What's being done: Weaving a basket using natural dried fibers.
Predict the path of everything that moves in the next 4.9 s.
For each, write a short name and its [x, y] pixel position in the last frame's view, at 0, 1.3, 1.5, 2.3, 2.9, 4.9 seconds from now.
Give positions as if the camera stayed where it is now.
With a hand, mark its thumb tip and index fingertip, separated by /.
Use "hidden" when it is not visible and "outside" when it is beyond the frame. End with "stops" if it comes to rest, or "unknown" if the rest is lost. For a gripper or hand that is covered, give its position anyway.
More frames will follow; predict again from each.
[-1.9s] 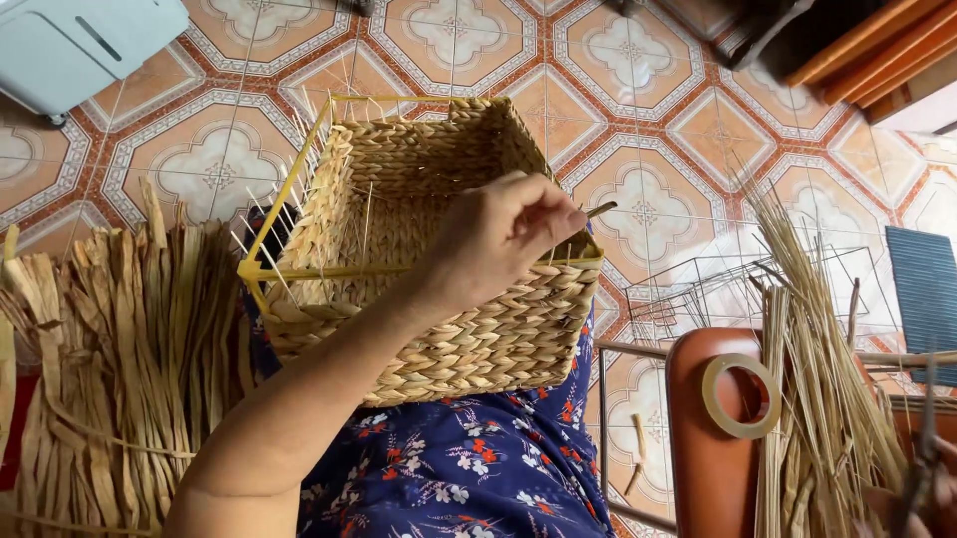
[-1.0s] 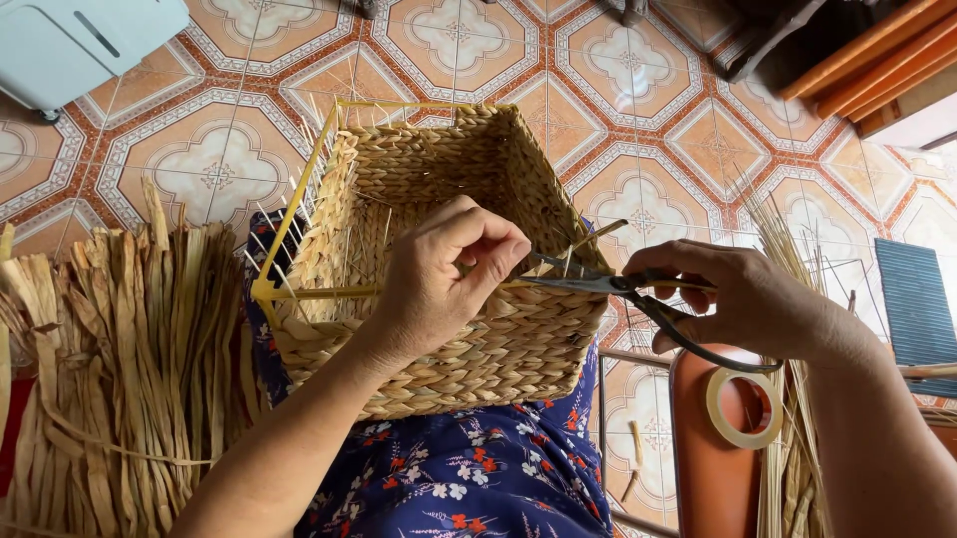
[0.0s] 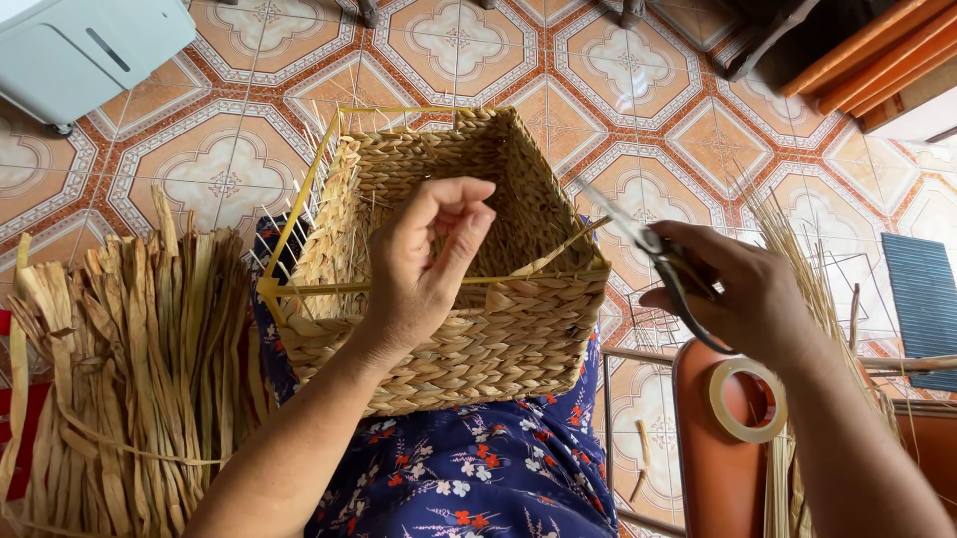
woven rectangular basket: [434, 262] [452, 270] [453, 273] [460, 280] [461, 276] [374, 275]
metal scissors: [655, 251] [578, 352] [590, 368] [645, 377] [609, 383] hidden
left hand: [480, 215]/[485, 198] [546, 285]/[539, 272] [559, 283]/[565, 260] [540, 340]/[546, 328] [558, 340]/[550, 340] [201, 332]/[190, 313]
right hand: [642, 316]/[645, 251] [591, 360]/[566, 318] [594, 369]/[581, 328] [641, 383]/[651, 351] [608, 382]/[612, 358] [809, 368]/[817, 348]

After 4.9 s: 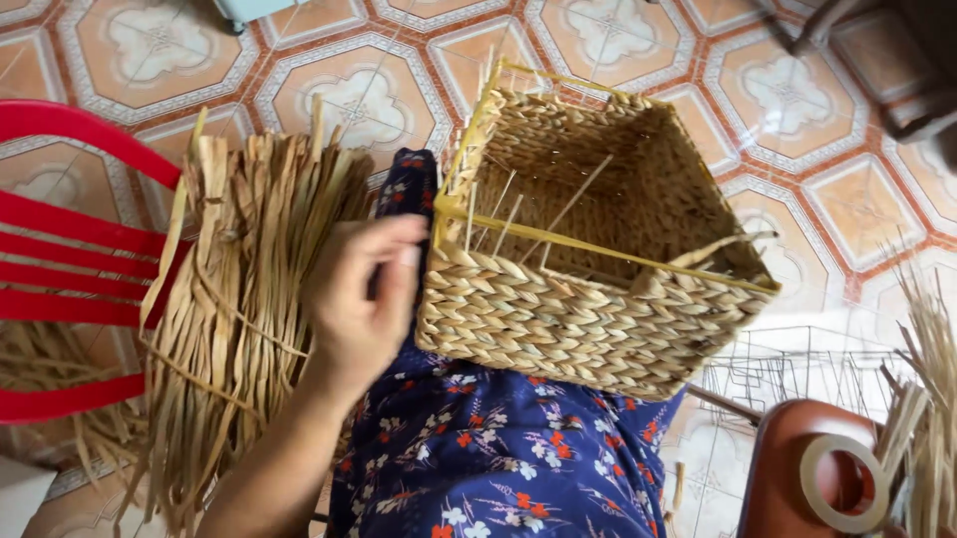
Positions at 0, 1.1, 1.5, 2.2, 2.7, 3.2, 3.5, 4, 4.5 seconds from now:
woven rectangular basket: [583, 247] [489, 235] [597, 260] [619, 257] [655, 233] [572, 219] [573, 220] [590, 220] [587, 241]
left hand: [407, 249]/[408, 228] [271, 177]/[304, 172] [419, 63]/[429, 83] [407, 42]/[421, 71] [453, 107]/[425, 86] [520, 160]/[511, 139] [477, 182]/[474, 162] [321, 210]/[316, 202] [260, 199]/[257, 198]
right hand: [914, 484]/[930, 466] [705, 266]/[691, 261] [724, 262]/[711, 252] [759, 304]/[750, 286] [824, 334]/[802, 294] [669, 378]/[686, 343] [668, 380]/[691, 345] [704, 359]/[713, 343] [710, 375]/[722, 347]

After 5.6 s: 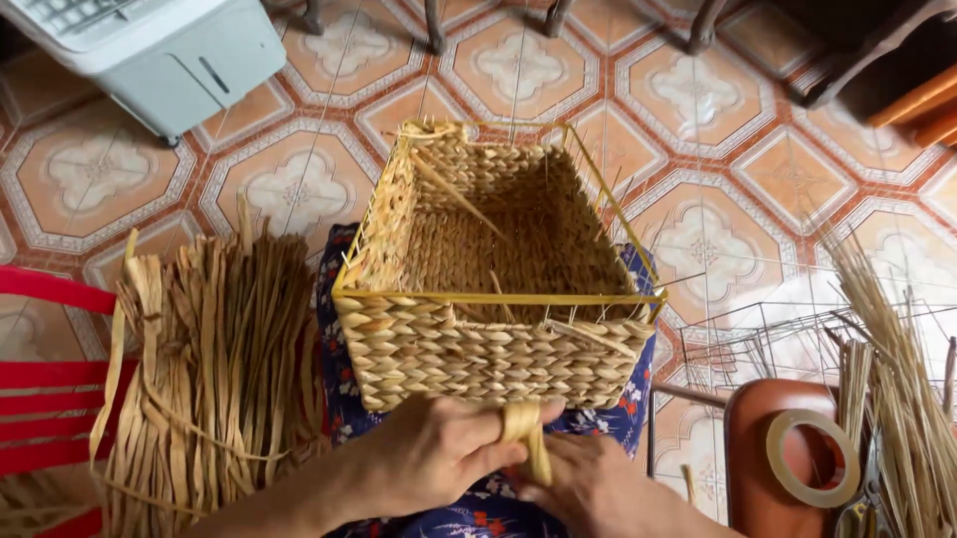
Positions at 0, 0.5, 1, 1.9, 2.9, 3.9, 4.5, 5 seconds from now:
woven rectangular basket: [490, 276] [490, 276] [490, 276] [488, 253] [494, 235] [491, 254] [495, 265] [484, 266]
flat dried fiber strand: [523, 426] [534, 458] [574, 391] hidden [555, 289] [528, 303] [553, 338] [588, 344]
left hand: [525, 463]/[558, 416] [552, 488]/[515, 485] [499, 408]/[512, 403] [584, 341]/[591, 324] [525, 285]/[530, 276] [406, 317]/[397, 324] [573, 521]/[567, 510] [542, 364]/[567, 332]
right hand: [528, 497]/[525, 468] [537, 508]/[558, 503] [658, 386]/[644, 374] unknown

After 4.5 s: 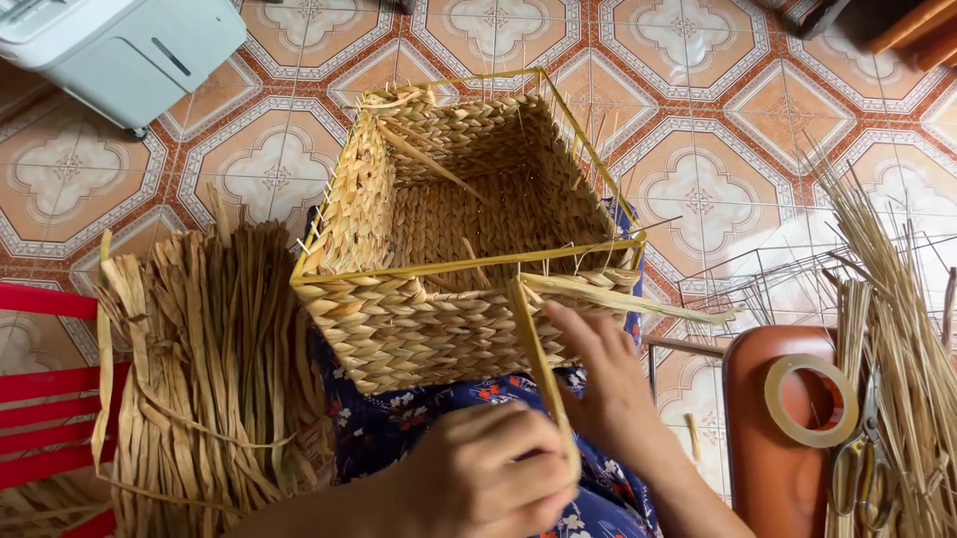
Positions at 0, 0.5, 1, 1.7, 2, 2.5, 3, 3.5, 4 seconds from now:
flat dried fiber strand: [529, 306] [567, 308] [572, 363] [591, 293] [589, 301] [602, 311] [611, 314] [608, 288] [599, 291]
left hand: [564, 489]/[556, 479] [522, 334]/[544, 299] [521, 321]/[524, 304] [549, 304]/[572, 275] [538, 289]/[554, 269] [558, 304]/[554, 285] [545, 300]/[545, 288] [571, 293]/[578, 277] [525, 317]/[516, 293]
right hand: [549, 372]/[566, 309] [566, 368]/[569, 344] [527, 309]/[543, 290] [609, 303]/[624, 278] [624, 323]/[644, 301] [642, 314]/[635, 291] [588, 308]/[588, 285] [648, 309]/[660, 276] [664, 307]/[682, 288]

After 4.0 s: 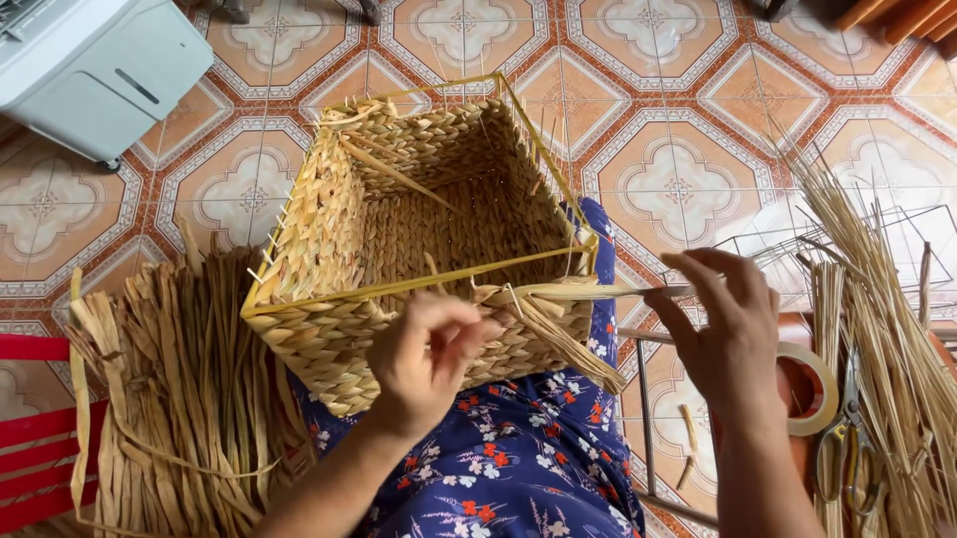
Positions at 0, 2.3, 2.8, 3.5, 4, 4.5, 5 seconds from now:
flat dried fiber strand: [576, 293] [563, 276] [563, 276] [563, 276] [563, 276] [578, 339] [575, 333]
long dried fiber strand: hidden hidden [153, 371] [228, 333] [832, 315] [762, 358] [748, 333]
left hand: [498, 326]/[487, 303] [162, 354]/[152, 345] [183, 357]/[173, 356] [216, 358]/[229, 342] [521, 380]/[520, 340] [548, 309]/[553, 293] [549, 308]/[548, 303]

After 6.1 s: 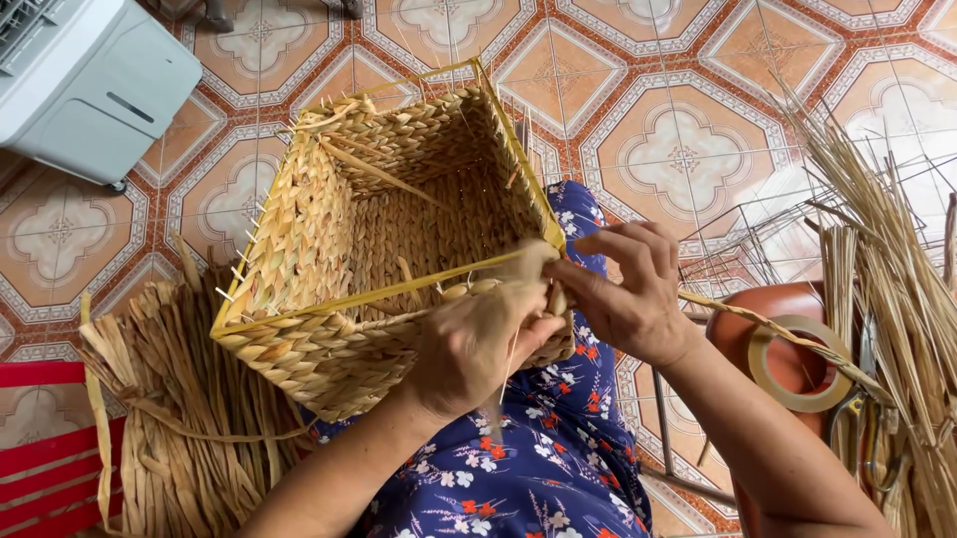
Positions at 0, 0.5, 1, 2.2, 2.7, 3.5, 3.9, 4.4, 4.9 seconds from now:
woven rectangular basket: [401, 251] [394, 262] [397, 259] [392, 273] [396, 267] [344, 268] [339, 263] [485, 223] [478, 252]
flat dried fiber strand: [523, 272] [482, 306] [508, 283] [572, 303] [573, 302] hidden hidden hidden hidden
long dried fiber strand: [740, 314] [742, 340] [732, 370] [767, 389] [606, 311] [635, 293] [271, 186] [388, 319] [373, 367]
left hand: [557, 320]/[539, 292] [545, 296]/[543, 262] [515, 291]/[519, 266] [539, 304]/[555, 283] [540, 302]/[552, 287] [463, 225]/[436, 233] [94, 244]/[51, 276] [228, 236]/[224, 220] [296, 298]/[292, 277]
right hand: [559, 285]/[551, 264] [564, 253]/[563, 242] [607, 235]/[608, 226] [600, 324]/[593, 272] [599, 338]/[582, 294] [572, 285]/[564, 273] [562, 192]/[564, 168] [680, 262]/[678, 250] [674, 324]/[703, 295]

